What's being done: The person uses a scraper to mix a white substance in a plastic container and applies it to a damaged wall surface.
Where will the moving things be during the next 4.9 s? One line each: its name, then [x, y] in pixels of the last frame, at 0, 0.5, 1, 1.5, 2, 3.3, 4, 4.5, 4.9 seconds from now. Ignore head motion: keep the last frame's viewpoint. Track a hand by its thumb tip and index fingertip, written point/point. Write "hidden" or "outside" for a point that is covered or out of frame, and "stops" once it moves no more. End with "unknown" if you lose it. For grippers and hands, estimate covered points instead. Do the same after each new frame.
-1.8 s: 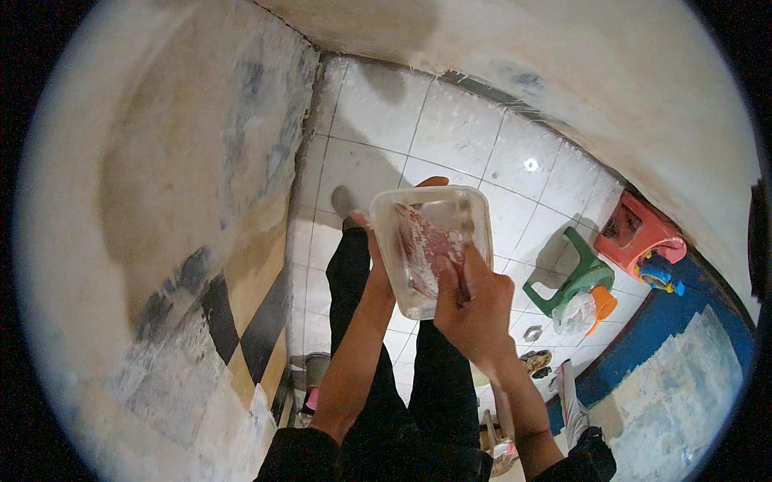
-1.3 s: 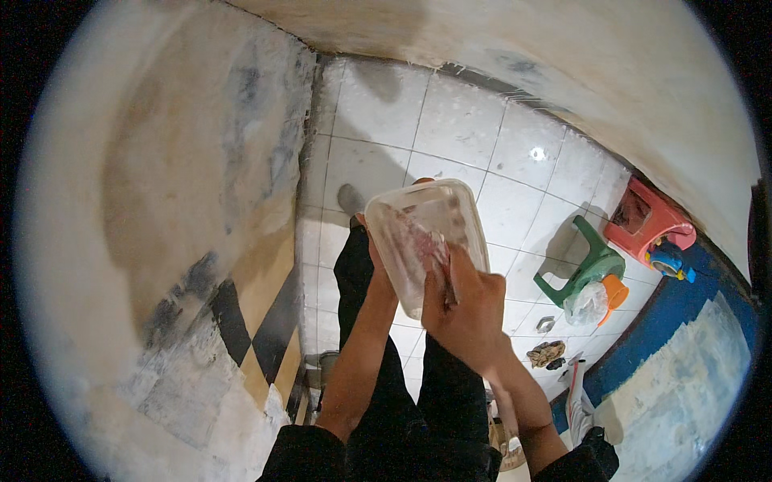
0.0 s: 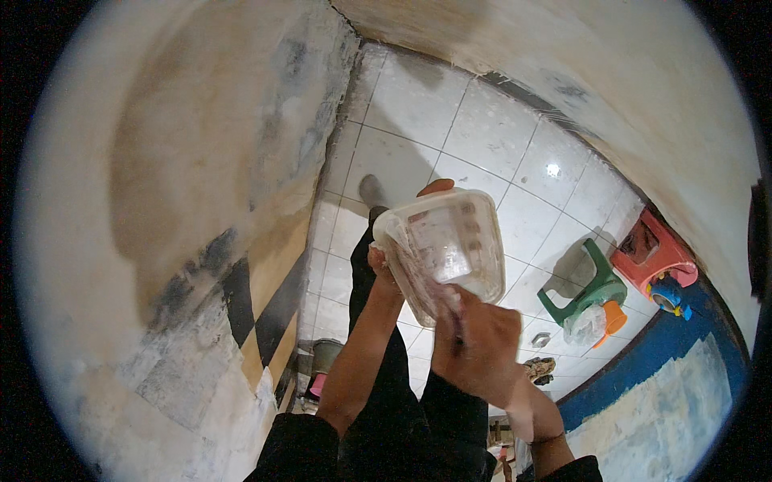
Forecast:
translucent plastic container: [440, 254] [435, 249] [438, 247] [440, 248] [436, 249] [432, 242] [419, 250] [368, 245] [384, 255]
red plastic scraper: [422, 280] [460, 241] [449, 241] [441, 257] [441, 256] [441, 267] [467, 285] [515, 206] [568, 110]
left hand: [346, 254]/[424, 191] [365, 245]/[440, 181] [372, 242]/[451, 180] [381, 246]/[439, 185] [367, 244]/[429, 182] [385, 255]/[422, 190] [375, 261]/[405, 202] [341, 246]/[347, 217] [354, 258]/[358, 228]
right hand: [443, 303]/[450, 279] [471, 265]/[474, 254] [459, 261]/[467, 242] [465, 262]/[462, 255] [463, 265]/[465, 254] [463, 272]/[460, 265] [481, 305]/[480, 293] [529, 218]/[522, 205] [577, 108]/[569, 100]

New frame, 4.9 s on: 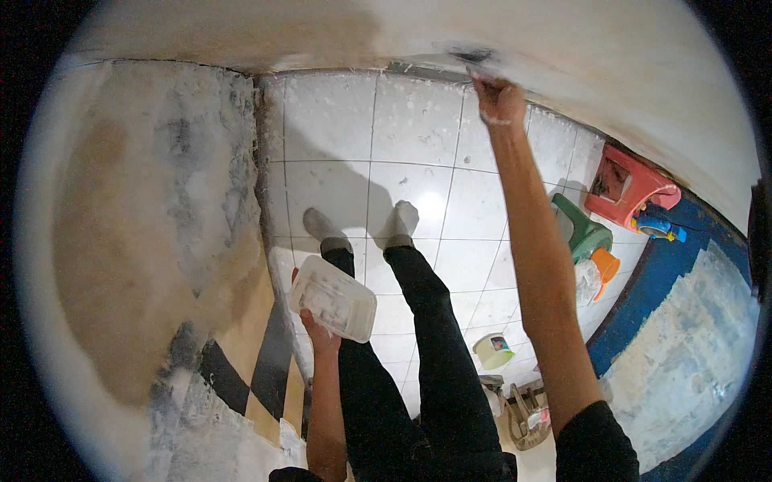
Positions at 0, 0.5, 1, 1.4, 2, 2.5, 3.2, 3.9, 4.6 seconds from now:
translucent plastic container: [333, 299] [356, 287] [352, 295] [352, 298] [350, 297] [350, 300] [370, 288] [358, 302] [353, 301]
red plastic scraper: [485, 75] [492, 62] [483, 63] [501, 62] [500, 69] [534, 93] [503, 73] [518, 69] [507, 113]
left hand: [302, 315]/[302, 277] [322, 301]/[324, 265] [325, 304]/[321, 270] [318, 309]/[325, 279] [306, 307]/[323, 279] [305, 308]/[325, 282] [324, 296]/[344, 273] [317, 308]/[334, 284] [308, 305]/[327, 281]
right hand: [494, 70]/[482, 64] [495, 68]/[488, 55] [493, 69]/[485, 59] [520, 76]/[509, 63] [507, 73]/[496, 68] [544, 97]/[538, 80] [514, 68]/[506, 62] [535, 75]/[513, 57] [523, 107]/[512, 97]

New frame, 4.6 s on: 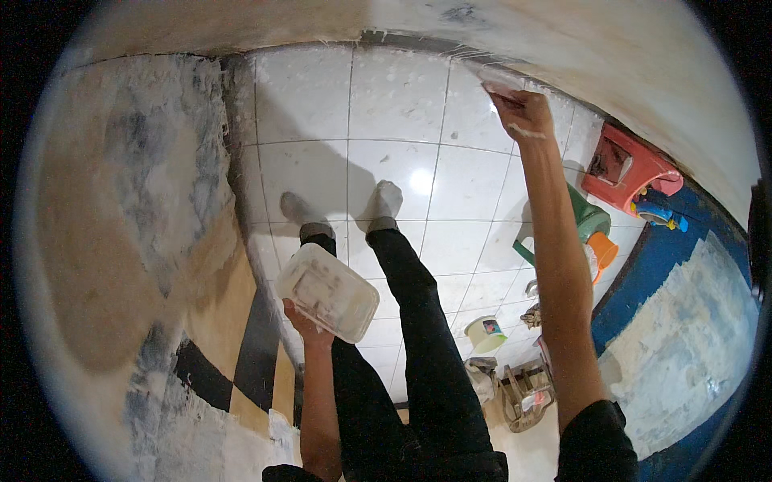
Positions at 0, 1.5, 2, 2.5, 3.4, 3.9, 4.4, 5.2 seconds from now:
translucent plastic container: [327, 293] [351, 289] [380, 265] [429, 274] [442, 276] [451, 278] [446, 282] [403, 291]
red plastic scraper: [497, 84] [515, 72] [540, 117] [571, 92] [517, 86] [521, 81] [570, 107] [504, 35]
left hand: [279, 298]/[299, 272] [305, 297]/[326, 271] [327, 268]/[352, 242] [392, 269]/[411, 253] [398, 280]/[412, 257] [407, 280]/[420, 260] [398, 286]/[418, 262] [354, 292]/[373, 267]
right hand: [516, 77]/[503, 67] [530, 55]/[516, 51] [553, 124]/[542, 117] [581, 101]/[574, 86] [537, 70]/[523, 61] [527, 74]/[519, 62] [590, 104]/[579, 89] [514, 39]/[506, 29]

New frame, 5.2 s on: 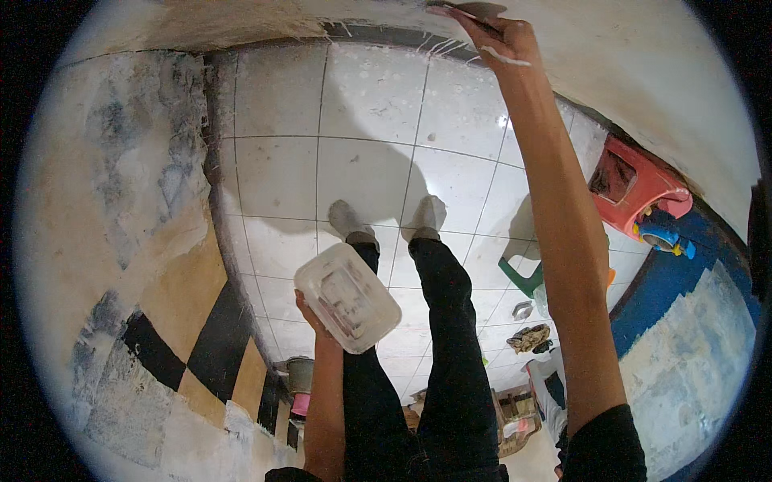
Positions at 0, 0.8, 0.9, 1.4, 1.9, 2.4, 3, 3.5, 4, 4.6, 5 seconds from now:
translucent plastic container: [347, 298] [367, 304] [369, 308] [368, 304] [364, 320] [357, 323] [352, 329] [348, 328] [374, 321] [396, 328] [358, 337]
red plastic scraper: [461, 14] [542, 16] [559, 18] [665, 61] [709, 77] [739, 140] [703, 117] [603, 107] [600, 126] [579, 115] hidden
left hand: [292, 292]/[318, 269] [313, 299]/[342, 277] [317, 299]/[347, 276] [309, 300]/[336, 274] [310, 311]/[339, 284] [298, 318]/[328, 285] [298, 320]/[329, 294] [292, 317]/[325, 290] [316, 311]/[350, 280] [339, 319]/[375, 282] [293, 333]/[332, 296]
right hand: [473, 17]/[464, 8] outside [590, 15]/outside [660, 74]/[637, 60] [729, 126]/[718, 100] [743, 164]/[740, 147] [695, 133]/[694, 115] [616, 120]/[611, 104] [614, 125]/[613, 122] [591, 122]/[592, 122] unknown

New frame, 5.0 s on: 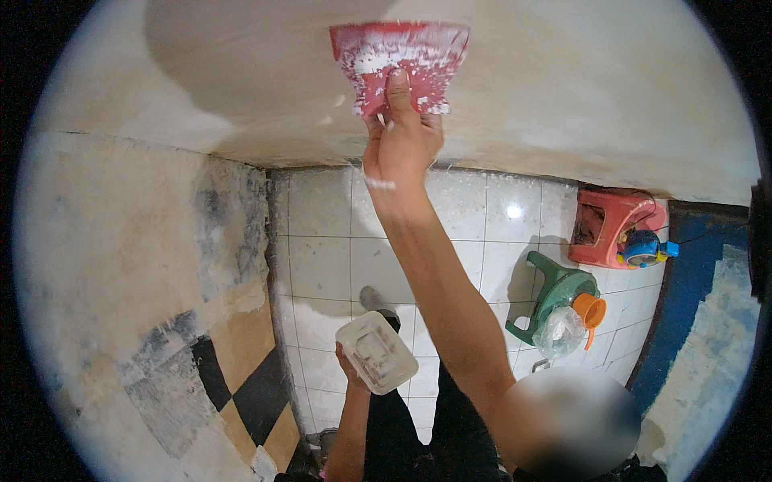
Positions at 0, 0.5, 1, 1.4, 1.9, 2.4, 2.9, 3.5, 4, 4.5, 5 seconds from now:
translucent plastic container: [376, 352] [340, 359] [367, 343] [417, 338] [413, 350] [398, 361] [325, 406] [327, 411] [331, 402] [316, 430] [375, 442]
red plastic scraper: [399, 67] [558, 117] [547, 153] [529, 175] [570, 142] [600, 96] [590, 138] hidden hidden hidden [542, 256]
left hand: [332, 344]/[360, 325] [300, 349]/[327, 334] [329, 332]/[357, 316] [377, 322]/[406, 308] [373, 335]/[402, 317] [345, 343]/[380, 319] [281, 415]/[297, 380] [272, 429]/[286, 388] [272, 411]/[290, 371] [277, 428]/[287, 403] [308, 443]/[339, 447]
right hand: [395, 87]/[402, 84] [553, 135]/[544, 119] [561, 165]/[557, 154] [536, 172]/[536, 173] [576, 153]/[575, 154] [615, 103]/[606, 92] [611, 123]/[604, 115] unknown

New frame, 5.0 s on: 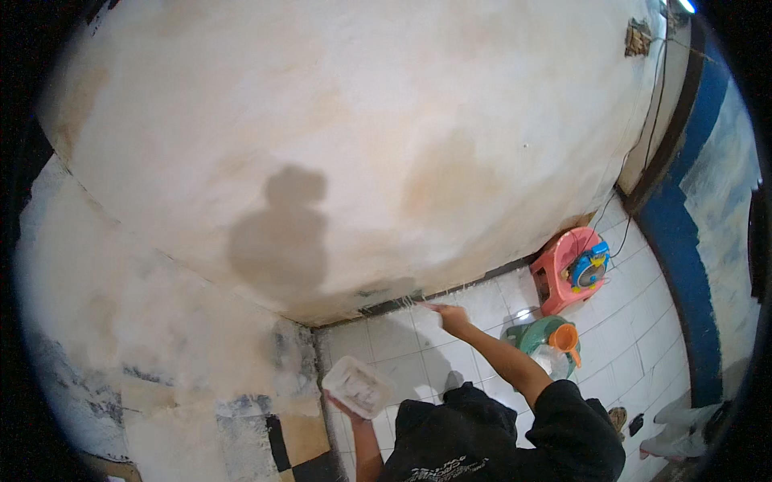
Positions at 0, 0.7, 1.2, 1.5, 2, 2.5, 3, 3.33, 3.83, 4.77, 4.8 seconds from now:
translucent plastic container: [357, 387] [418, 442] [473, 440] [527, 424] [533, 416] [523, 409] [529, 390] [526, 397] stops
red plastic scraper: [434, 307] [543, 463] [570, 423] [587, 419] [601, 400] [577, 381] [549, 364] [538, 364] stops
left hand: [327, 386]/[340, 384] [382, 438]/[408, 421] [448, 436]/[463, 423] [491, 413]/[524, 402] [503, 418]/[522, 400] [505, 401]/[514, 400] [517, 384]/[520, 385] [513, 394]/[518, 394] [507, 389]/[512, 390] stops
right hand: [442, 316]/[434, 305] [550, 457]/[554, 461] [575, 423]/[574, 424] [597, 417]/[595, 419] [609, 401]/[607, 401] [582, 380]/[583, 382] [553, 369]/[554, 366] [544, 372]/[544, 368] stops

